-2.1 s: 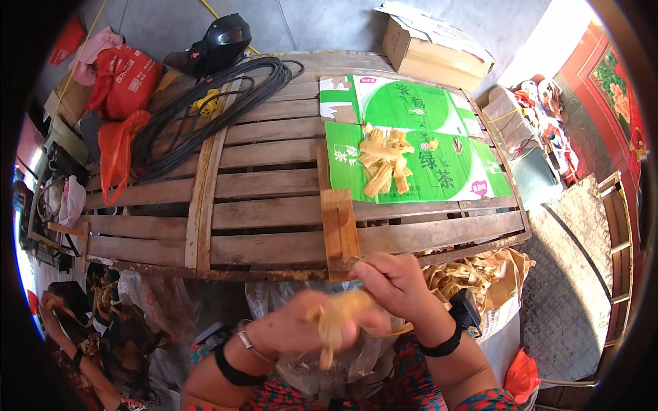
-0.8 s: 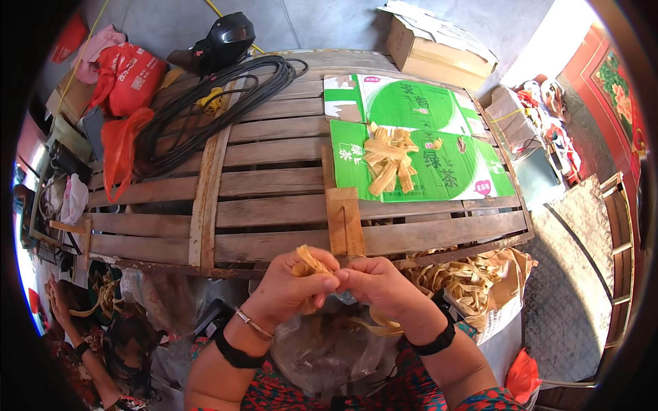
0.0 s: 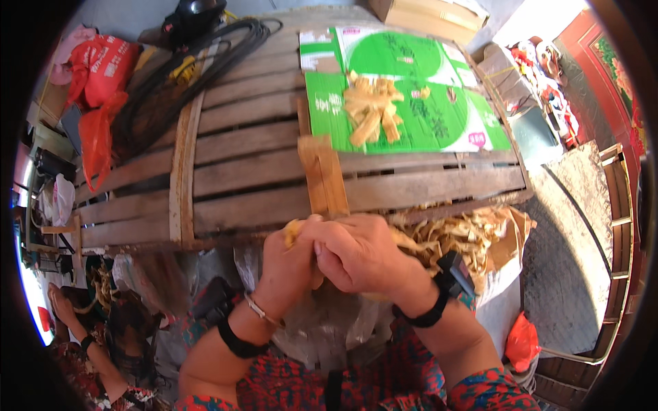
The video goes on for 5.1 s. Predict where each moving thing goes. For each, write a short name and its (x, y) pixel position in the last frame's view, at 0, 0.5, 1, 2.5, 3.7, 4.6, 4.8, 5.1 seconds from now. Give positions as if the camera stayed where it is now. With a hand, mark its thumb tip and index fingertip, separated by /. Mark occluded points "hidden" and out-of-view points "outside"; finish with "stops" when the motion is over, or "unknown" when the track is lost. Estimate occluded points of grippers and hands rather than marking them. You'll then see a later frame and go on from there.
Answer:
long yellow tofu skin strip: (318, 275) (315, 258) (317, 237) (349, 306) (315, 239) (340, 199) (395, 244) (405, 259)
bunch of tofu skin knots: (293, 231) (301, 281) (306, 259) (324, 304) (251, 251) (277, 217) (279, 254) (256, 238)
left hand: (325, 249)/(331, 245) (336, 260)/(335, 238) (316, 246)/(318, 241) (359, 295)/(360, 297) (278, 223)/(282, 218) (288, 198)/(290, 189) (292, 222)/(299, 221) (263, 215)/(261, 228)
right hand: (323, 239)/(315, 230) (313, 245)/(315, 260) (324, 240)/(327, 248) (330, 260)/(325, 256) (335, 221)/(330, 259) (336, 197)/(350, 197) (303, 240)/(318, 235) (311, 237)/(330, 233)

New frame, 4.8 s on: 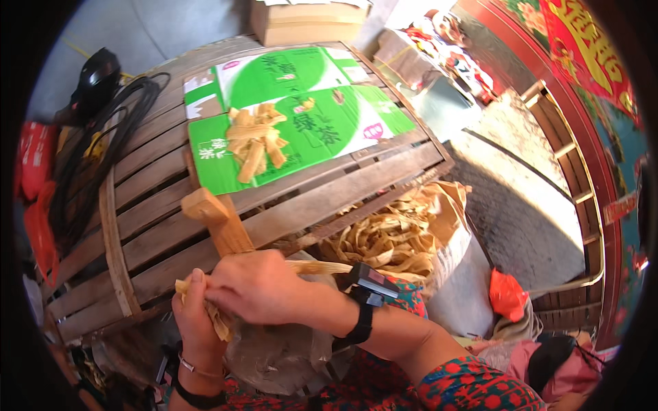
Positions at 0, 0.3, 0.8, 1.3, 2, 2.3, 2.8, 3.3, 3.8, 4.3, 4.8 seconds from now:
long yellow tofu skin strip: (303, 267) (321, 278) (199, 310) (212, 293) (211, 283) (231, 261) (229, 261) (233, 297) (225, 288) (220, 286) (227, 276)
bunch of tofu skin knots: (204, 306) (180, 298) (203, 352) (208, 311) (195, 312) (204, 291) (217, 293) (224, 328) (221, 307) (180, 314) (196, 299)
left hand: (205, 275)/(212, 272) (178, 276)/(181, 288) (214, 344)/(223, 318) (221, 297)/(215, 277) (211, 293)/(211, 276) (213, 267)/(213, 262) (216, 261)/(223, 265) (251, 323)/(253, 292) (230, 296)/(225, 275) (187, 285)/(187, 274) (202, 274)/(201, 271)
right hand: (213, 290)/(224, 282) (216, 286)/(233, 278) (210, 303)/(230, 312) (221, 292)/(218, 290) (228, 279)/(241, 303) (245, 252)/(253, 254) (236, 262)/(236, 255) (241, 282)/(245, 295) (229, 283)/(231, 283) (238, 267)/(248, 298) (241, 269)/(252, 278)

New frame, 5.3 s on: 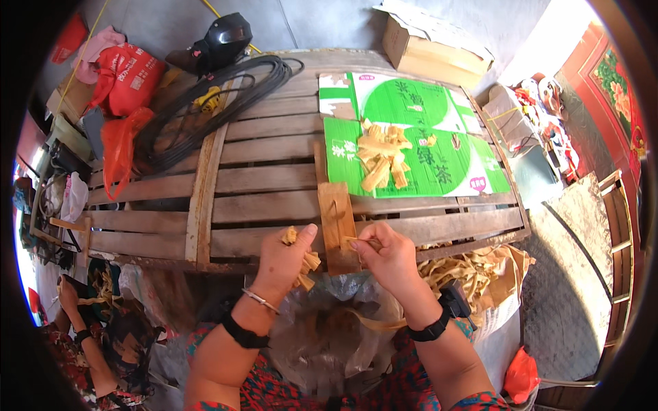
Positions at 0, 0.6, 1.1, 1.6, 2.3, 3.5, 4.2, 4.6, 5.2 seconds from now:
long yellow tofu skin strip: (352, 242) (337, 293) (326, 272) (325, 279) (345, 241) (331, 293) (325, 274) (329, 275) (353, 235)
bunch of tofu skin knots: (300, 257) (318, 313) (312, 286) (275, 284) (309, 257) (319, 322) (306, 281) (299, 258) (304, 239)
left hand: (315, 235)/(313, 245) (343, 315)/(353, 294) (324, 282)/(327, 265) (293, 260)/(301, 258) (323, 237)/(323, 234) (349, 318)/(359, 279) (322, 285)/(324, 280) (312, 275)/(315, 260) (316, 235)/(311, 237)
right hand: (351, 246)/(361, 242) (338, 275)/(341, 291) (337, 269)/(332, 271) (345, 267)/(336, 298) (356, 234)/(365, 233) (328, 291)/(324, 294) (320, 283)/(329, 285) (336, 264)/(332, 295) (357, 232)/(369, 228)

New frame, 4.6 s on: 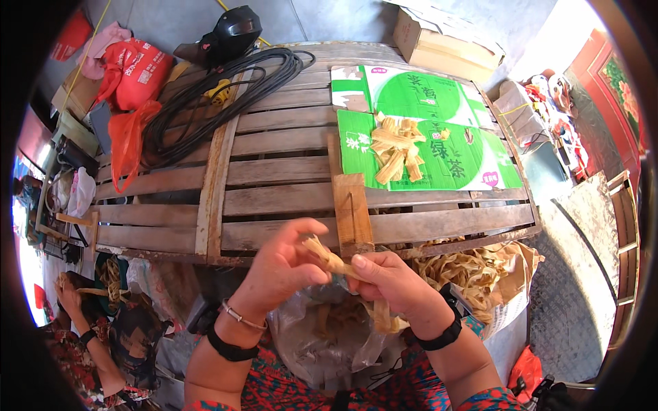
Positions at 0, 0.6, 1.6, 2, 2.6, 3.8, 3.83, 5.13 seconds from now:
long yellow tofu skin strip: (344, 268) (367, 229) (337, 263) (345, 276) (339, 266) (348, 285) (350, 283) (338, 268)
bunch of tofu skin knots: (315, 251) (318, 232) (322, 286) (320, 289) (310, 265) (329, 300) (334, 306) (313, 277)
left hand: (328, 268)/(331, 254) (330, 228)/(324, 230) (345, 273)/(345, 256) (339, 275)/(340, 272) (329, 257)/(330, 256) (364, 300)/(374, 282) (362, 297)/(370, 278) (340, 279)/(347, 255)
right hand: (352, 258)/(346, 289) (371, 226)/(383, 221) (354, 256)/(347, 259) (347, 263)/(344, 281) (352, 261)/(353, 282) (348, 269)/(345, 279) (346, 272)/(340, 281) (349, 255)/(344, 283)

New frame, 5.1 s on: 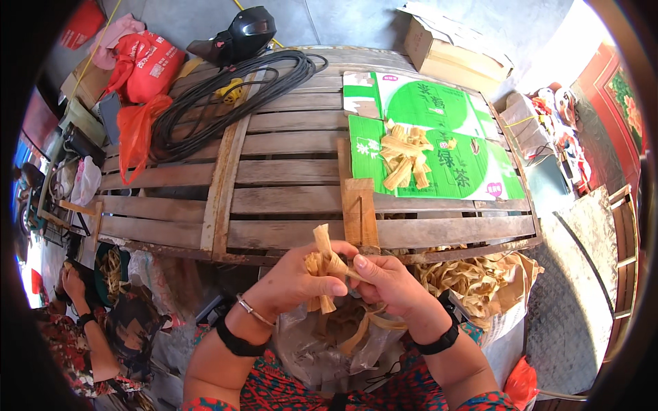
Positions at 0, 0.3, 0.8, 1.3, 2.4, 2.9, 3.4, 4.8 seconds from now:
long yellow tofu skin strip: (344, 269) (350, 269) (431, 234) (371, 231) (367, 249) (374, 285) (352, 263) (404, 256)
bunch of tofu skin knots: (320, 276) (311, 271) (368, 322) hidden hidden (340, 285) (311, 267) (345, 276)
left hand: (347, 280)/(354, 257) (332, 252)/(336, 254) (389, 310)/(396, 306) (280, 227)/(291, 234) (348, 272)/(356, 246) (359, 278)/(362, 280) (329, 245)/(335, 237) (359, 259)/(372, 265)
right hand: (356, 257)/(349, 285) (366, 262)/(361, 284) (437, 212)/(426, 219) (323, 269)/(336, 264) (377, 256)/(374, 262) (378, 266)/(364, 286) (372, 260)/(369, 283) (406, 262)/(402, 255)

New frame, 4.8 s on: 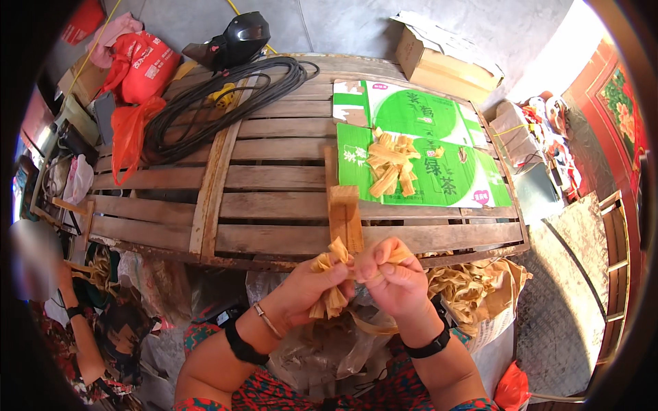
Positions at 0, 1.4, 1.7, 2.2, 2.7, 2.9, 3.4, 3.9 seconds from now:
long yellow tofu skin strip: (389, 262) (356, 243) (372, 245) (371, 136) stops
bunch of tofu skin knots: (330, 281) (317, 255) (312, 261) hidden hidden hidden hidden hidden
long yellow tofu skin strip: (375, 329) (375, 329) (375, 329) (380, 329) (371, 314) (364, 302) (392, 344) (326, 346)
left hand: (343, 264)/(356, 270) (332, 244)/(329, 241) (327, 255)/(323, 254) (342, 342)/(351, 325) (366, 323)/(372, 305) (347, 324)/(355, 302) (356, 348)/(377, 345) outside
right hand: (390, 267)/(385, 261) (356, 237)/(359, 236) (376, 236)/(380, 234) (390, 234)/(389, 219) (345, 297)/(347, 269) (381, 275)/(379, 265) (348, 306)/(340, 302) (297, 320)/(281, 297)

